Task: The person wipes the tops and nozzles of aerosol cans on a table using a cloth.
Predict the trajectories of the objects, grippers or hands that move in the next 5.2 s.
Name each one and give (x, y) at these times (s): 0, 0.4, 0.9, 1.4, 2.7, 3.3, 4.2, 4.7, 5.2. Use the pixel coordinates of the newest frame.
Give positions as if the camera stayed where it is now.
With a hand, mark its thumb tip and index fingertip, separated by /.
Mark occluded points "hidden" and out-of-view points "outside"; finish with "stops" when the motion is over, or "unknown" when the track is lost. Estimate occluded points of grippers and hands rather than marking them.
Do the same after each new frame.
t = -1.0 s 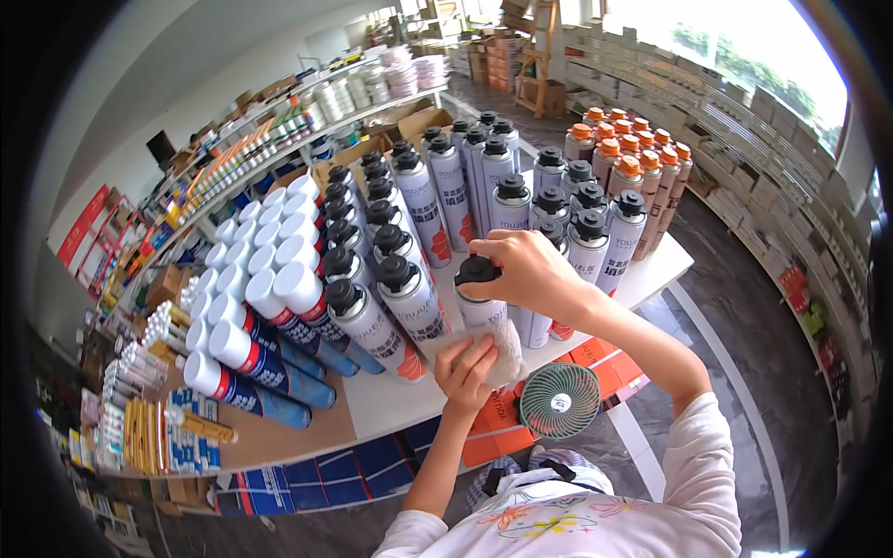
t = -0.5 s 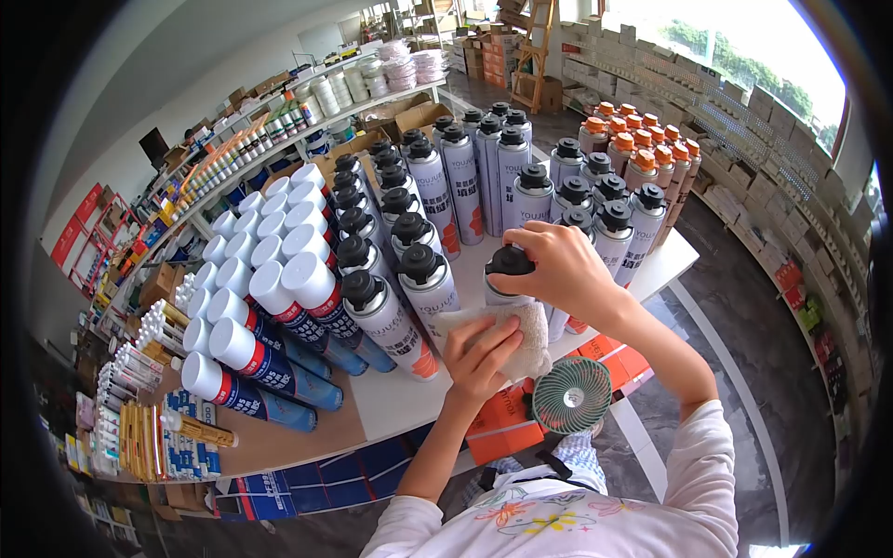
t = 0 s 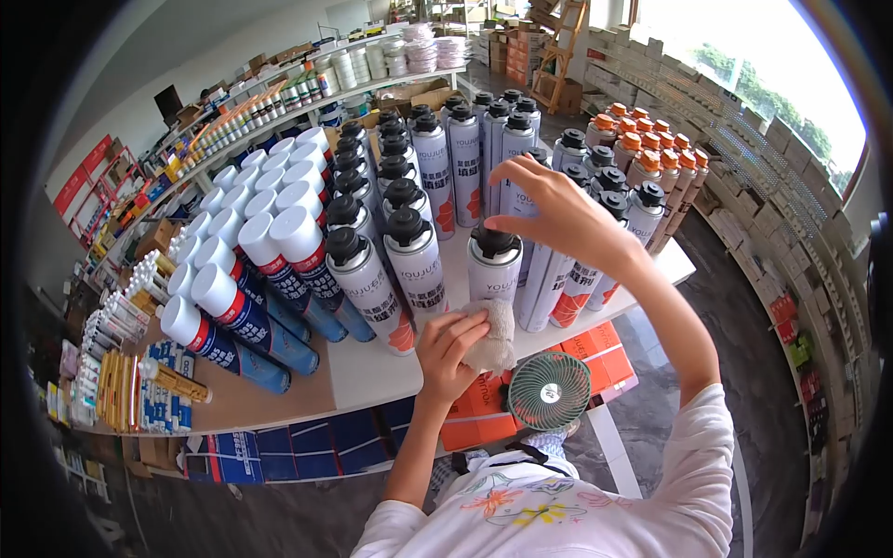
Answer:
beige cloth: (487, 336) (501, 315) (512, 307) (514, 306) (514, 325) (504, 322) (499, 322) (507, 326) (513, 313)
left hand: (478, 342)/(485, 324) (491, 327)/(507, 304) (507, 322)/(519, 300) (499, 311)/(512, 293) (500, 332)/(514, 316) (498, 326)/(503, 311) (497, 327)/(496, 309) (494, 334)/(513, 315) (499, 324)/(513, 299)
right hand: (490, 223)/(499, 185) (494, 261)/(473, 226) (491, 257)/(476, 224) (476, 249)/(481, 223) (492, 245)/(491, 216) (472, 237)/(515, 232) (497, 237)/(479, 209) (499, 243)/(483, 207) (509, 246)/(482, 206)

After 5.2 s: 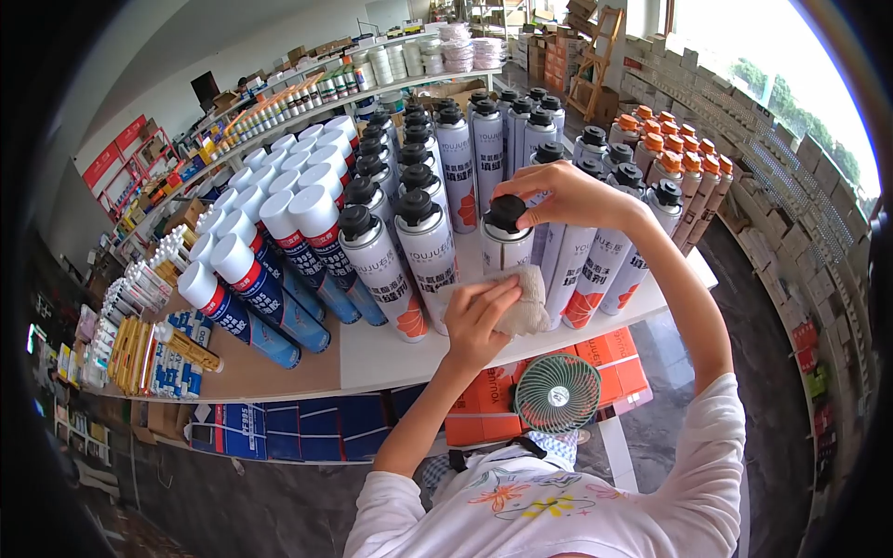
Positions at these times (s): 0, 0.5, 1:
beige cloth: (518, 303) (513, 308) (515, 323)
left hand: (504, 313)/(517, 287) (505, 319)/(510, 300) (503, 329)/(515, 314)
right hand: (516, 232)/(492, 193) (506, 238)/(498, 196) (505, 239)/(509, 202)

